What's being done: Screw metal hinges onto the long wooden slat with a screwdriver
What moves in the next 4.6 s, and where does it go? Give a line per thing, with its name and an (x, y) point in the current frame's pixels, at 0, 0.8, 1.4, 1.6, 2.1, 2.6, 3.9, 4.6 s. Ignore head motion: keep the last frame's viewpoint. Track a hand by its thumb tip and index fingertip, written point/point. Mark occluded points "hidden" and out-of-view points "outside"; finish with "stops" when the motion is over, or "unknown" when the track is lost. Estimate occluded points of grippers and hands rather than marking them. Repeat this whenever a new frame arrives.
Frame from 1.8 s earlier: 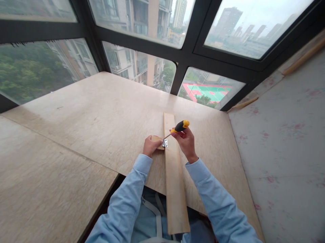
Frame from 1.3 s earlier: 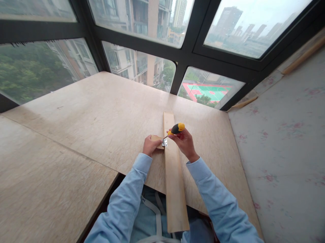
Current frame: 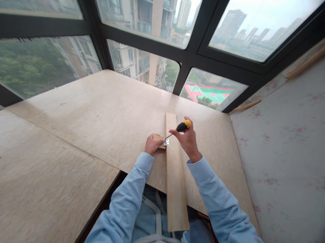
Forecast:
yellow and black screwdriver: (181, 128) (182, 127) (180, 126) (180, 129) (183, 131) (186, 132) (188, 133) (190, 133)
right hand: (171, 131)/(185, 116) (171, 129)/(183, 121) (171, 130)/(184, 117) (171, 131)/(184, 116) (172, 132)/(190, 120) (173, 133)/(190, 123) (177, 133)/(191, 126) (180, 135)/(192, 126)

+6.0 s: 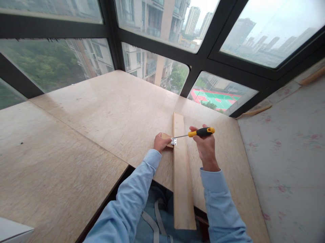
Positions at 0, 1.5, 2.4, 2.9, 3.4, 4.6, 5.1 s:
yellow and black screwdriver: (200, 132) (192, 125) (175, 132) (175, 138) (177, 137) (164, 121) (125, 119)
right hand: (191, 133)/(200, 125) (182, 127)/(187, 129) (176, 137)/(176, 136) (174, 140)/(173, 138) (174, 140)/(173, 138) (162, 126)/(163, 125) (129, 125)/(128, 122)

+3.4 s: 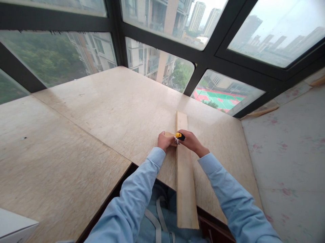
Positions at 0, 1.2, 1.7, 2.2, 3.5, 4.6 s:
yellow and black screwdriver: (180, 136) (168, 120) (129, 116) (156, 119) (178, 139) (212, 136)
right hand: (178, 139)/(177, 137) (166, 125)/(167, 124) (132, 122)/(131, 119) (156, 124)/(156, 122) (176, 143)/(176, 142) (200, 132)/(203, 127)

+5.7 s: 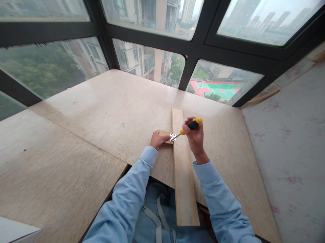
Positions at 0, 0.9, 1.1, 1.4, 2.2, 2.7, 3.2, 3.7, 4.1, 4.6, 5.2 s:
right hand: (184, 127)/(189, 121) (182, 130)/(198, 112) (182, 129)/(199, 114) (182, 130)/(200, 114) (187, 128)/(197, 114) (181, 133)/(190, 113) (184, 130)/(195, 116) (184, 132)/(190, 120) (187, 131)/(193, 120) (188, 131)/(193, 118) (187, 131)/(197, 114)

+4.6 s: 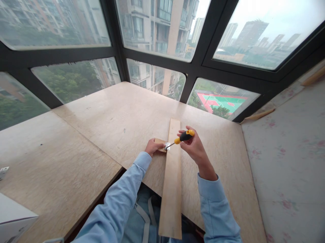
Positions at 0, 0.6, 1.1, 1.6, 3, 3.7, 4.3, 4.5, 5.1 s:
yellow and black screwdriver: (183, 137) (184, 139) (183, 141) (182, 138) (182, 136) (180, 131) (182, 134) (182, 134) (184, 139)

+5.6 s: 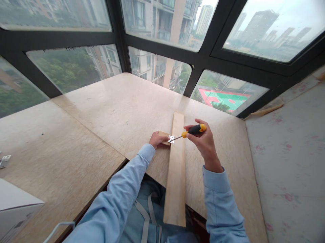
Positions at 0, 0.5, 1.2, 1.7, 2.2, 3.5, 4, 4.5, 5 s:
yellow and black screwdriver: (193, 130) (198, 129) (176, 137) (174, 137) (174, 138) (174, 124) (135, 119) (142, 119) (187, 132)
small wooden block: (164, 137) (164, 137) (164, 137) (164, 137) hidden (164, 137) (165, 141) (167, 145) (146, 134)
small metal screw: hidden hidden hidden hidden hidden (164, 129) (143, 125) (126, 123) (126, 123)
right hand: (186, 133)/(195, 121) (190, 133)/(201, 118) (170, 138)/(174, 140) (170, 138)/(173, 139) (170, 139)/(172, 139) (169, 126)/(169, 124) (136, 124)/(136, 121) (142, 122)/(142, 120) (180, 133)/(181, 130)

